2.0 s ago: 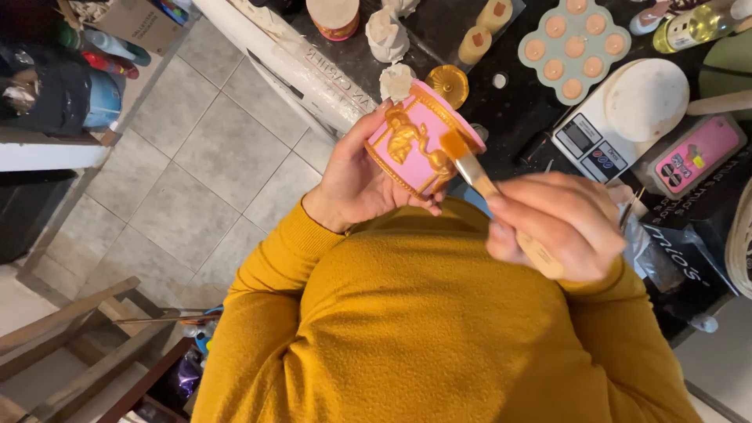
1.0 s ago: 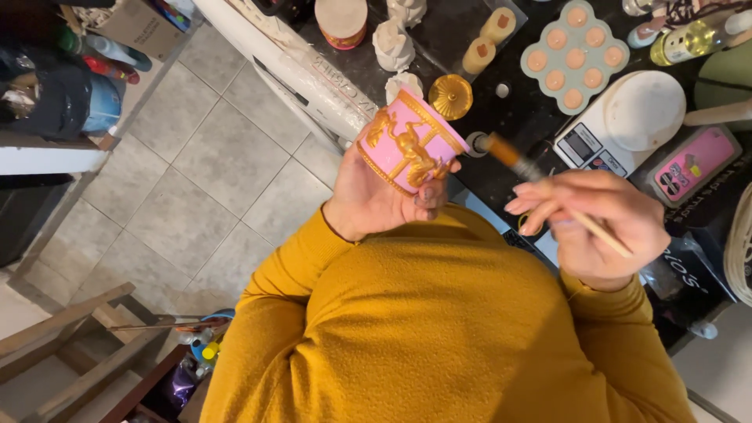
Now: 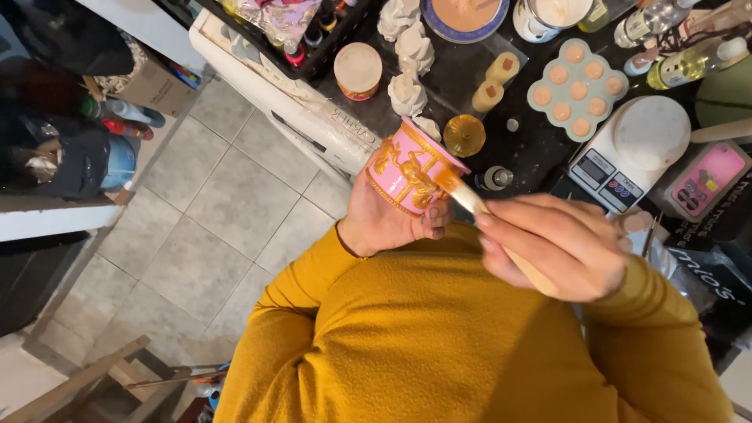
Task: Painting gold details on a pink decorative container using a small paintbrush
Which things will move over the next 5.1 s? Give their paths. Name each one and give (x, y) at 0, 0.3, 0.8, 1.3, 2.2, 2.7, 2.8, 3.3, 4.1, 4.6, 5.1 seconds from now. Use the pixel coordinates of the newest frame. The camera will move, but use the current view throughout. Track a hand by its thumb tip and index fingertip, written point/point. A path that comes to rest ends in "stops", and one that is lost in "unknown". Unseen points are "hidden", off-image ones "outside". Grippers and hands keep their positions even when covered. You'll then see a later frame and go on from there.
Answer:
pink container with gold carousel horses: (415, 168) (414, 167) (419, 172) (429, 176) (430, 178) (431, 175) (433, 177) (431, 171) (428, 169) (427, 163) (425, 162)
flat paintbrush with wooden handle: (497, 233) (506, 240) (526, 237) (503, 238) (522, 239) (531, 248) (523, 245) (531, 258) (515, 255) (501, 262) (507, 255)
left hand: (391, 138)/(462, 173) (389, 137)/(451, 179) (379, 145)/(445, 155) (400, 170)/(426, 165) (395, 166)/(431, 163) (404, 176)/(422, 150) (406, 177)/(425, 153) (402, 172)/(423, 149) (399, 171)/(415, 149) (409, 171)/(412, 144) (408, 173)/(411, 140)
right hand: (484, 234)/(484, 218) (501, 242)/(493, 229) (517, 238)/(510, 225) (493, 240)/(486, 224) (512, 237)/(503, 229) (524, 249)/(511, 238) (509, 252)/(500, 234) (520, 260)/(516, 247) (509, 255)/(499, 240) (494, 269)/(487, 251) (498, 258)/(489, 246)

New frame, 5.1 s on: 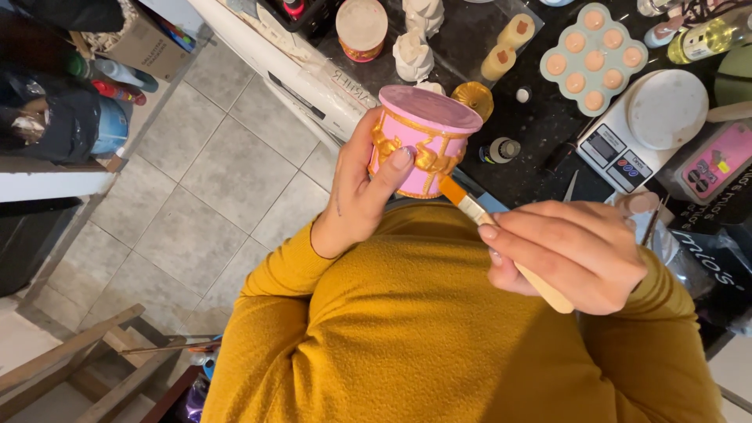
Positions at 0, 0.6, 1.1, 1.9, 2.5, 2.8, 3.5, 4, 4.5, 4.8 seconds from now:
pink container with gold carousel horses: (424, 141) (423, 139) (425, 144) (426, 121) (469, 24) (456, 20) (455, 72) (479, 66) (471, 56) (439, 71)
flat paintbrush with wooden handle: (505, 243) (503, 241) (515, 235) (504, 72) (532, 24) (532, 27) (620, 62) (565, 88) (582, 135) (592, 164)
left hand: (405, 152)/(409, 116) (404, 150)/(410, 124) (390, 140)/(416, 129) (377, 147)/(385, 71) (412, 54)/(385, 17) (493, 127)/(388, 3) (461, 158)/(384, 48) (482, 149)/(406, 53) (483, 115)/(399, 53) (454, 130)/(372, 64)
right hand: (496, 245)/(487, 233) (496, 239)/(486, 226) (506, 230)/(495, 223) (449, 159)/(485, 96) (489, 60)/(515, 39) (477, 78)/(511, 54) (487, 132)/(576, 77) (535, 101)/(549, 39) (521, 90)/(517, 41) (619, 129)/(631, 96)

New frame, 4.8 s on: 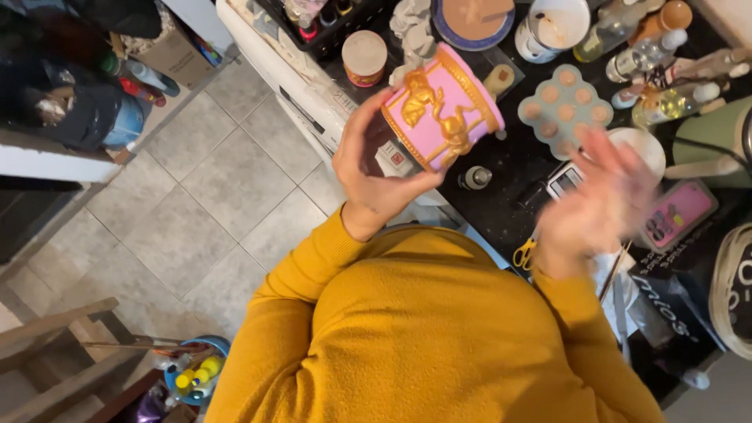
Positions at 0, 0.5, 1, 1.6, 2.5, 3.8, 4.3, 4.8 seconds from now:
pink container with gold carousel horses: (442, 109) (437, 138) (441, 141) (442, 140) (448, 140) (451, 146) (453, 150) (456, 151)
flat paintbrush with wooden handle: (570, 207) (583, 254) (522, 251) (504, 264) (546, 266) (519, 268) (526, 281) (559, 259)
left hand: (450, 162)/(384, 96) (439, 187)/(384, 125) (443, 186)/(390, 136) (445, 183)/(388, 138) (445, 188)/(393, 144) (449, 194)/(391, 155) (447, 197)/(394, 158) (435, 187)/(399, 165)
right hand: (595, 179)/(606, 151) (562, 264)/(566, 240) (510, 242)/(507, 230) (488, 254)/(487, 239) (539, 274)/(526, 244) (510, 275)/(504, 253) (511, 289)/(499, 259) (542, 277)/(540, 235)

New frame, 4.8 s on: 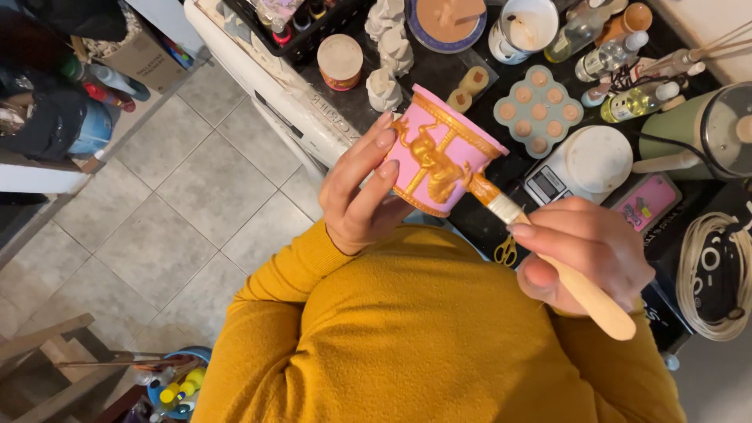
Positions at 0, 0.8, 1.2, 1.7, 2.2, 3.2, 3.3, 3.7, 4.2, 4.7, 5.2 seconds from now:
pink container with gold carousel horses: (444, 150) (438, 152) (435, 153) (435, 153) (434, 160) (443, 171) (443, 170) (438, 166) (436, 163) (434, 161) (436, 154)
flat paintbrush with wooden handle: (548, 254) (572, 251) (537, 244) (529, 243) (542, 270) (527, 264) (520, 267) (549, 278) (522, 281) (513, 271) (506, 264)
left hand: (424, 187)/(389, 165) (427, 183)/(385, 165) (435, 193)/(378, 160) (435, 208)/(379, 150) (431, 212)/(375, 161) (407, 194)/(393, 191) (409, 192)/(394, 191) (416, 181)/(381, 177) (420, 171)/(379, 174) (434, 192)/(375, 163) (442, 209)/(378, 151)
right hand: (532, 272)/(528, 231) (548, 257)/(537, 231) (535, 249)/(526, 229) (530, 255)/(523, 227) (541, 289)/(537, 256) (509, 295)/(508, 252) (506, 296)/(505, 254) (537, 305)/(529, 265) (493, 302)/(494, 265) (495, 294)/(491, 261) (488, 286)/(495, 251)

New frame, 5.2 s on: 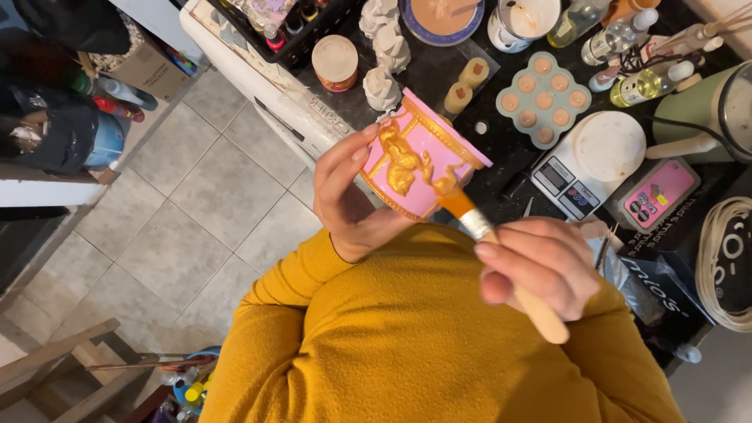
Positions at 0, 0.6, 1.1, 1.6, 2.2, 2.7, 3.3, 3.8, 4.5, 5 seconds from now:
pink container with gold carousel horses: (423, 155) (422, 153) (419, 148) (416, 150) (419, 143) (418, 139) (428, 149) (432, 150) (436, 149) (437, 158)
flat paintbrush with wooden handle: (503, 263) (519, 243) (518, 235) (517, 249) (477, 253) (540, 242) (511, 256) (541, 262) (508, 267) (513, 276)
left hand: (434, 211)/(362, 157) (438, 210)/(363, 149) (434, 211)/(360, 142) (432, 208)/(359, 142) (434, 205)/(359, 139) (431, 193)/(360, 142) (412, 195)/(378, 168) (400, 186)/(387, 174) (403, 178)/(398, 180) (405, 185)/(402, 188)
right hand: (485, 286)/(491, 250) (500, 263)/(506, 227) (500, 242)/(502, 211) (492, 263)/(493, 229) (463, 281)/(466, 240) (514, 262)/(525, 236) (501, 256)/(500, 237) (535, 267)/(533, 245) (493, 268)/(487, 249) (495, 273)/(488, 253)

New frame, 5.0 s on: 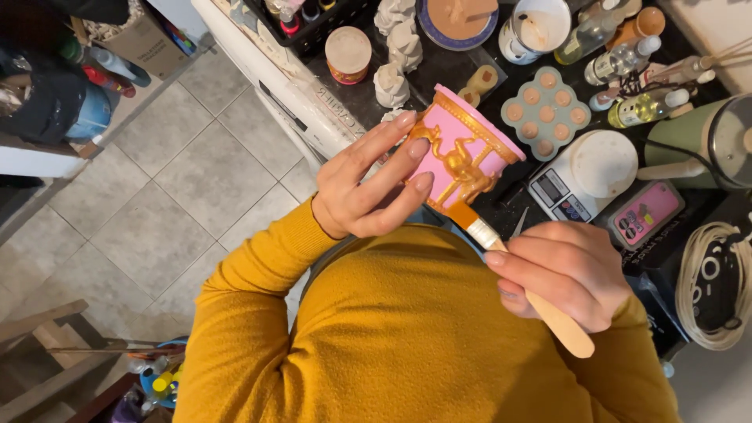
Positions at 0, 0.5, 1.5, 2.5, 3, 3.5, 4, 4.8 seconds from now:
flat paintbrush with wooden handle: (519, 277) (533, 267) (536, 276) (526, 283) (534, 278) (523, 279) (548, 289) (570, 261)
left hand: (422, 175)/(423, 176) (421, 180)/(419, 182) (420, 187)/(426, 190) (428, 190)/(433, 192) (431, 190)/(437, 190) (431, 187)/(435, 185) (426, 174)/(428, 171) (409, 183)/(414, 185)
right hand: (502, 272)/(497, 252) (526, 267)/(521, 248) (524, 278)/(525, 263) (521, 286)/(509, 270) (520, 281)/(516, 269) (515, 290)/(506, 267) (535, 302)/(514, 272) (562, 270)/(551, 245)

